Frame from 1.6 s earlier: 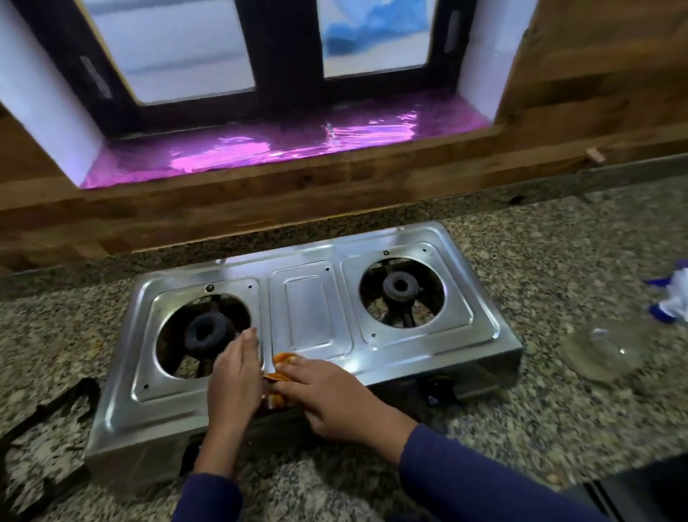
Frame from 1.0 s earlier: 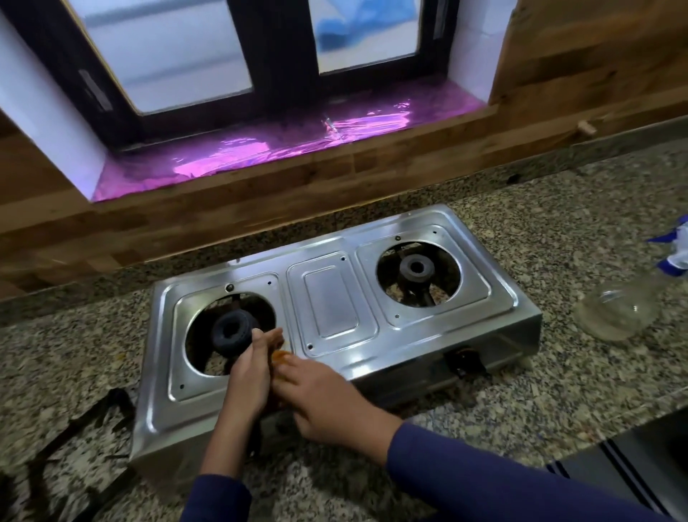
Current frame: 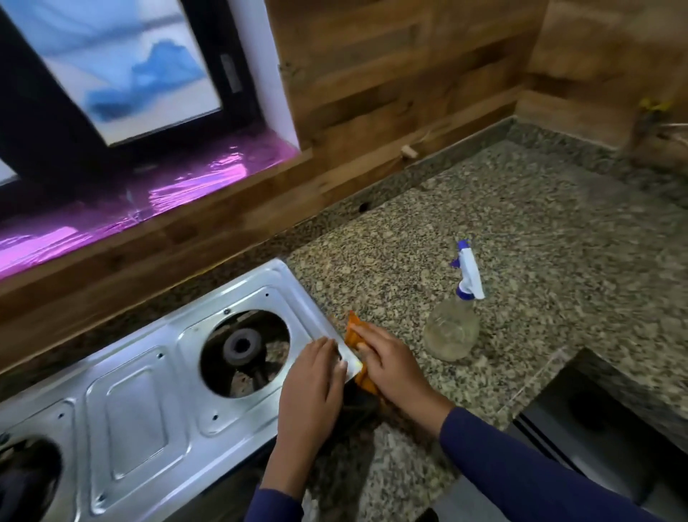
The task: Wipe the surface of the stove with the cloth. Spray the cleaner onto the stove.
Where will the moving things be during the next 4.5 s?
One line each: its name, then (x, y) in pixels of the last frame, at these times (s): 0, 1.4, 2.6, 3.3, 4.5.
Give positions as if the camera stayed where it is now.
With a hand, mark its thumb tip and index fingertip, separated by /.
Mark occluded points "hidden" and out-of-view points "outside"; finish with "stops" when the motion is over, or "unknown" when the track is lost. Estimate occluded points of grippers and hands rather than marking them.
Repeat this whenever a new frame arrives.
orange cloth: (357, 344) (412, 377) stops
clear spray bottle with white and blue nozzle: (456, 317) (455, 326) outside outside outside
left hand: (344, 361)/(337, 346) (357, 366)/(336, 342) outside outside outside/(152, 499)
right hand: (361, 344)/(349, 323) (445, 291)/(442, 266) outside outside outside

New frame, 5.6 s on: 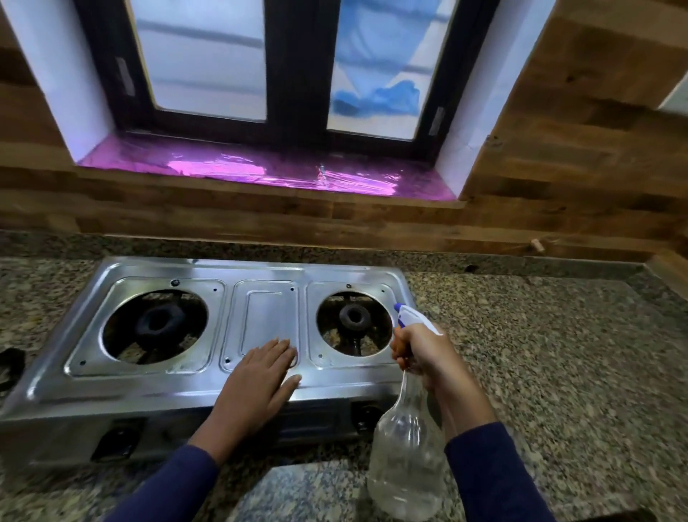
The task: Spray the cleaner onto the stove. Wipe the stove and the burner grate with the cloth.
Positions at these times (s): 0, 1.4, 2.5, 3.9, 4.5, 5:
orange cloth: (469, 428) (469, 428) (469, 428) (469, 428) (457, 401) (475, 416)
clear spray bottle with white and blue nozzle: (407, 436) (213, 425) (250, 507) (537, 402) stops
left hand: (299, 372)/(292, 355) (91, 392)/(80, 364) (128, 404)/(133, 367) (435, 393)/(441, 373) (438, 392)/(444, 372) (451, 386)/(450, 369)
right hand: (401, 349)/(390, 331) (184, 343)/(176, 328) (218, 429)/(219, 425) (549, 361)/(567, 352) (460, 407)/(467, 399) (504, 404)/(491, 396)

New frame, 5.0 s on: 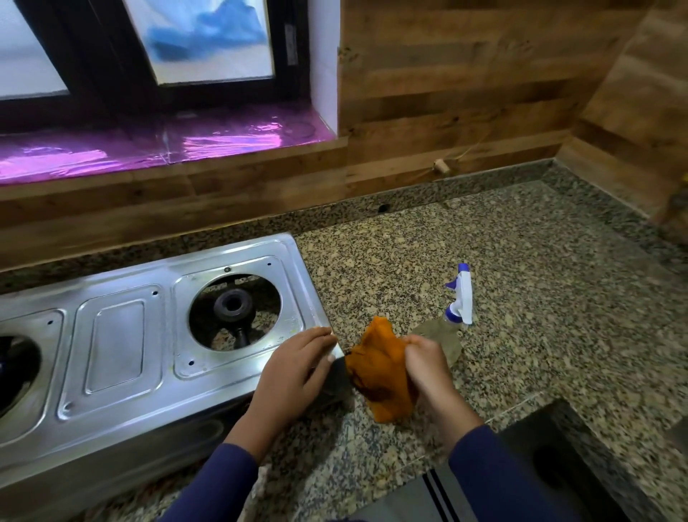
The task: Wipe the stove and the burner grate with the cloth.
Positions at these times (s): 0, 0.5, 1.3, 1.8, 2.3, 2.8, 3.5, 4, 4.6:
orange cloth: (382, 369) (369, 346) (340, 335) (347, 370) (292, 351) (275, 282) (146, 286) (215, 257) (128, 383)
left hand: (335, 353)/(338, 333) (353, 334)/(354, 323) (330, 358)/(295, 290) (325, 377)/(303, 388) (253, 366)/(241, 368) (188, 391)/(174, 366) (169, 402)/(170, 364) (127, 416)/(122, 376) (65, 405)/(74, 359)
right hand: (404, 350)/(389, 347) (390, 316)/(371, 296) (357, 358)/(358, 299) (365, 348)/(368, 348) (294, 303)/(300, 286) (268, 282)/(287, 256) (117, 295)/(125, 262) (194, 258)/(216, 235) (108, 403)/(114, 359)

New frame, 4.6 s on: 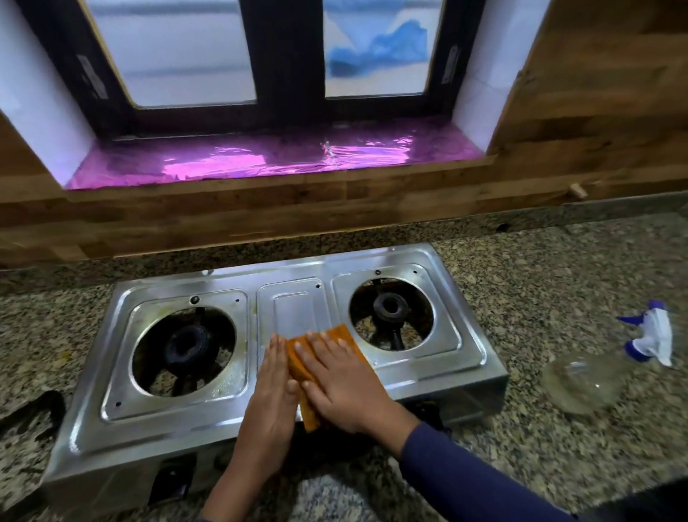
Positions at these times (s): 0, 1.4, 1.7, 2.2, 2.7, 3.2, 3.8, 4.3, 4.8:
orange cloth: (312, 366) (401, 363) (429, 307) (389, 259) (242, 281) (233, 369) (171, 413) (219, 391) (168, 417)
left hand: (297, 379)/(283, 339) (317, 369)/(302, 334) (319, 368)/(302, 335) (316, 366)/(298, 334) (163, 415)/(154, 375) (147, 414)/(145, 369) (86, 413)/(89, 371) (87, 412)/(95, 372) (80, 415)/(92, 373)
right hand: (306, 381)/(299, 342) (401, 371)/(399, 333) (426, 306)/(430, 278) (379, 250)/(386, 233) (223, 280)/(233, 255) (229, 377)/(225, 342) (169, 430)/(168, 385) (216, 408)/(234, 360) (178, 439)/(181, 393)

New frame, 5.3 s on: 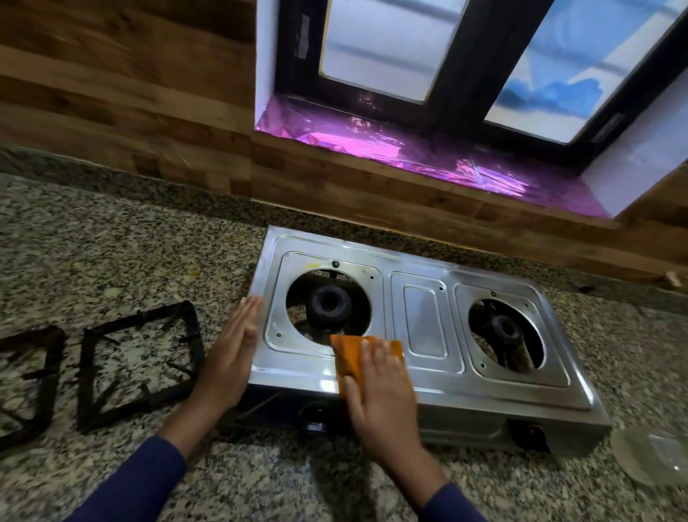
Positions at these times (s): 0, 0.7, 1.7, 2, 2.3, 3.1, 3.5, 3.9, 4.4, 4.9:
orange cloth: (355, 357) (277, 237) (376, 297) (357, 255) (279, 238) (354, 248) (282, 236) (258, 310) (348, 372) (252, 337)
left hand: (256, 324)/(262, 295) (186, 310)/(232, 298) (274, 313)/(255, 279) (276, 312)/(257, 278) (276, 316)/(263, 282) (273, 315)/(258, 278) (264, 306)/(252, 274) (204, 285)/(226, 278) (238, 318)/(250, 295) (199, 285)/(238, 296)
right hand: (347, 375)/(365, 338) (277, 230)/(294, 216) (373, 293)/(390, 272) (359, 244)/(366, 232) (267, 236)/(278, 216) (344, 250)/(361, 232) (272, 241)/(280, 219) (236, 335)/(226, 314) (354, 387)/(343, 365) (216, 360)/(219, 321)

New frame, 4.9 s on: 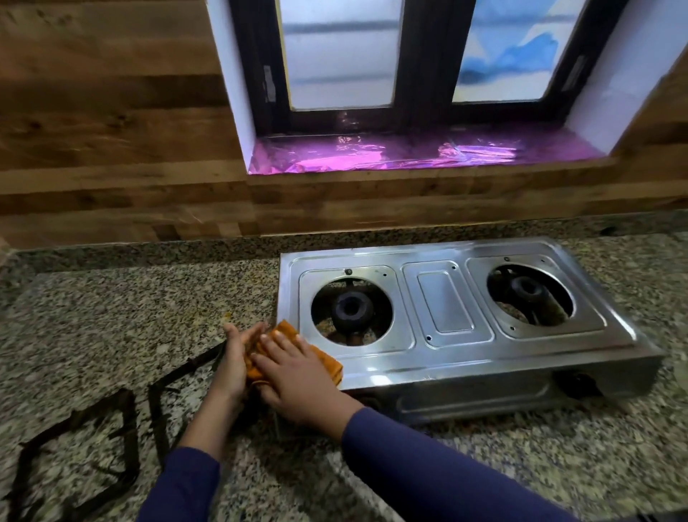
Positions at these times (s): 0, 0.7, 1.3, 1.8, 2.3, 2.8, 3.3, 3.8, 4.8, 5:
orange cloth: (288, 355) (344, 373) (346, 386) (317, 391) (192, 418) (206, 454) (185, 461) (215, 441) (162, 369) (149, 349)
black square burner grate: (191, 400) (191, 400) (191, 400) (191, 400) (191, 400) (198, 400) (194, 404) (159, 406) (108, 405) (119, 403)
left hand: (231, 319)/(267, 322) (276, 336)/(278, 317) (281, 341)/(277, 325) (262, 353)/(276, 352) (154, 439)/(148, 434) (171, 412)/(145, 418) (156, 397)/(156, 401) (106, 396)/(137, 409) (37, 396)/(79, 417) (49, 393)/(86, 417)
right hand: (262, 382)/(256, 348) (347, 400)/(336, 368) (354, 411)/(329, 395) (311, 419)/(290, 407) (179, 436)/(173, 408) (186, 482)/(185, 443) (193, 477)/(187, 454) (225, 461)/(212, 437) (148, 361)/(160, 333) (140, 321)/(150, 297)

